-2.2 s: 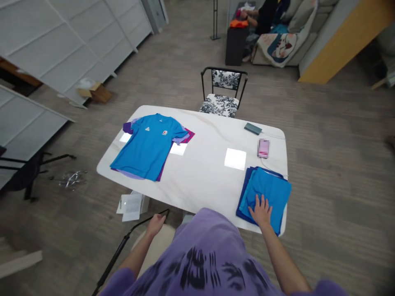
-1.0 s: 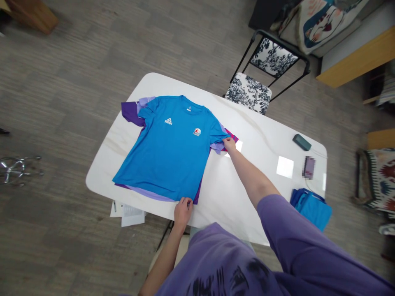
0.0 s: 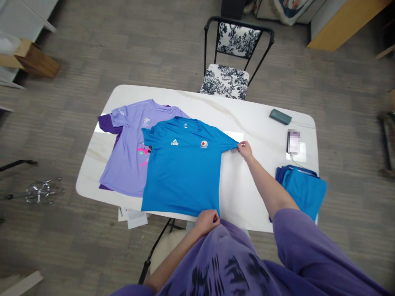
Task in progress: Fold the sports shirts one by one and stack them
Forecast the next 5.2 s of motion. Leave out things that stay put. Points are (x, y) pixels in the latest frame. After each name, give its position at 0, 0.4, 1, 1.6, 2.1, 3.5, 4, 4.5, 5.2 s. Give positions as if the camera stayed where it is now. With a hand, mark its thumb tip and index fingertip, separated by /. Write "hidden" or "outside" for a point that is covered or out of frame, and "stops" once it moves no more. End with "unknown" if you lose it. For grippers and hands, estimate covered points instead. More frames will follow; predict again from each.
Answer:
bright blue sports shirt: (185, 166) (232, 175) (233, 173) (234, 159) (234, 161) (230, 173) (228, 168) (228, 166) (245, 174)
left hand: (219, 222)/(217, 222) (271, 225)/(269, 225) (234, 134)/(229, 126) (228, 127)/(224, 117) (207, 163)/(202, 152) (186, 135)/(184, 136) (186, 132)/(185, 132) unknown
right hand: (236, 143)/(241, 145) (287, 155)/(290, 155) (251, 139)/(252, 132) (253, 131)/(258, 123) (253, 203)/(258, 190) (187, 215)/(188, 215) (187, 208)/(184, 209) (191, 216)/(186, 215) (229, 219)/(225, 215)

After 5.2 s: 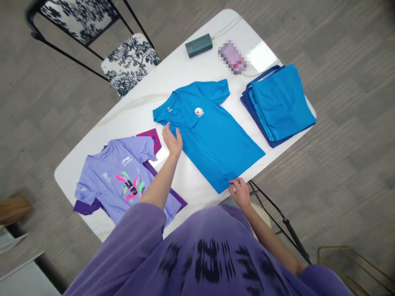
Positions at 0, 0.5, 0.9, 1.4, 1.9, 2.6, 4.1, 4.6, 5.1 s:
bright blue sports shirt: (213, 137) (209, 138) (198, 137) (201, 138) (197, 137) (201, 136) (224, 131) (206, 142) (203, 144)
left hand: (180, 127)/(171, 122) (189, 152)/(182, 141) (187, 152)/(180, 142) unknown
right hand: (232, 186)/(227, 185) (170, 125)/(169, 124) (146, 121)/(151, 118) (147, 117)/(151, 115) (155, 105)/(159, 100) (183, 104)/(185, 100) (267, 152)/(264, 152) (245, 173)/(241, 173) (235, 180)/(231, 180)

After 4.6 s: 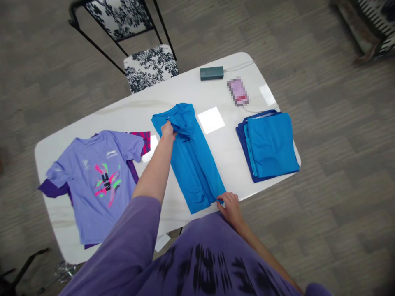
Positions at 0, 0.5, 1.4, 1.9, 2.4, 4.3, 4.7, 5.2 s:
bright blue sports shirt: (191, 160) (190, 161) (188, 153) (188, 151) (191, 154) (186, 158) (188, 158) (186, 167)
right hand: (218, 203)/(214, 202) (208, 207)/(204, 205) (160, 127)/(160, 121) (156, 134)/(154, 131) (194, 166)/(197, 159) (190, 137)/(196, 132) (188, 135)/(191, 132) (196, 163)/(201, 157)

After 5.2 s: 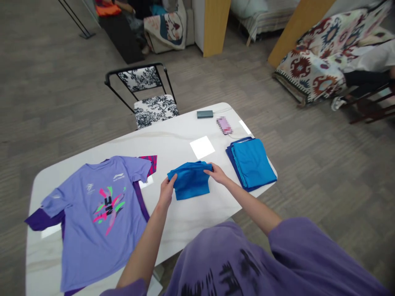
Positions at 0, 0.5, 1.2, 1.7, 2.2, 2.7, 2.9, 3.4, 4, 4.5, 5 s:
bright blue sports shirt: (191, 180) (257, 194) (254, 160) (254, 157) stops
lavender sports shirt with neon print: (100, 215) (100, 215) (100, 215) (100, 215) (100, 215) (104, 214) (101, 215) (113, 212) (189, 177) (192, 177) (192, 176)
left hand: (177, 175)/(178, 175) (256, 200)/(249, 202) (233, 198)/(228, 196) (179, 262)/(177, 263) (141, 241)/(138, 239) (130, 249)/(135, 248) (123, 254)/(129, 254) (144, 250)/(147, 251) (231, 200)/(231, 197) (185, 223)/(179, 221) (180, 242)/(180, 240)
right hand: (203, 171)/(205, 168) (301, 192)/(294, 186) (261, 161)/(260, 152) (243, 178)/(239, 171) (152, 186)/(156, 185) (131, 168)/(135, 167) (132, 163)/(136, 162) (145, 155)/(146, 157) (209, 136)/(209, 131) (224, 204)/(221, 195) unknown

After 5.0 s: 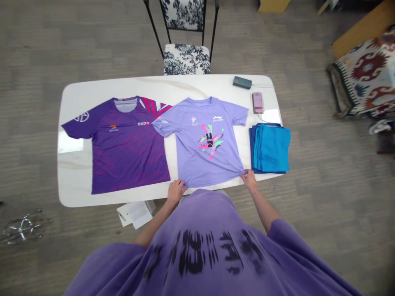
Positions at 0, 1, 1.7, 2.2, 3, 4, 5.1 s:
lavender sports shirt with neon print: (207, 142) (207, 148) (209, 148) (211, 148) (209, 155) (205, 151) (204, 137)
left hand: (186, 188)/(186, 187) (192, 191)/(191, 191) (190, 189)/(190, 188) (182, 193)/(181, 189) (182, 203)/(182, 200) (176, 133)/(170, 125) (179, 119)/(174, 111)

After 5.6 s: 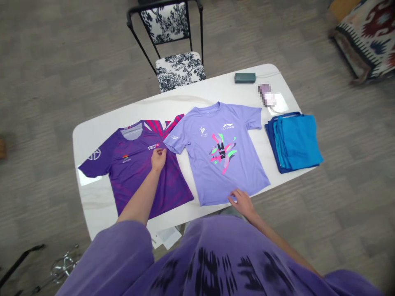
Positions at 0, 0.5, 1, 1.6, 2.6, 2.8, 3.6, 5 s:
lavender sports shirt with neon print: (222, 154) (220, 151) (224, 149) (237, 147) (234, 145) (233, 145) (234, 146) (231, 149)
left hand: (166, 151)/(164, 151) (167, 140)/(165, 141) (186, 111)/(184, 115) (229, 121)/(225, 116) (204, 110)/(203, 112) (203, 112)/(202, 113) (225, 126)/(227, 119) (225, 114)/(219, 112)
right hand: (229, 198)/(229, 197) (197, 205)/(197, 206) (220, 207)/(213, 205) (245, 196)/(240, 192) (226, 192)/(226, 192) (225, 193)/(226, 193) (234, 192)/(232, 191) (255, 193)/(253, 192)

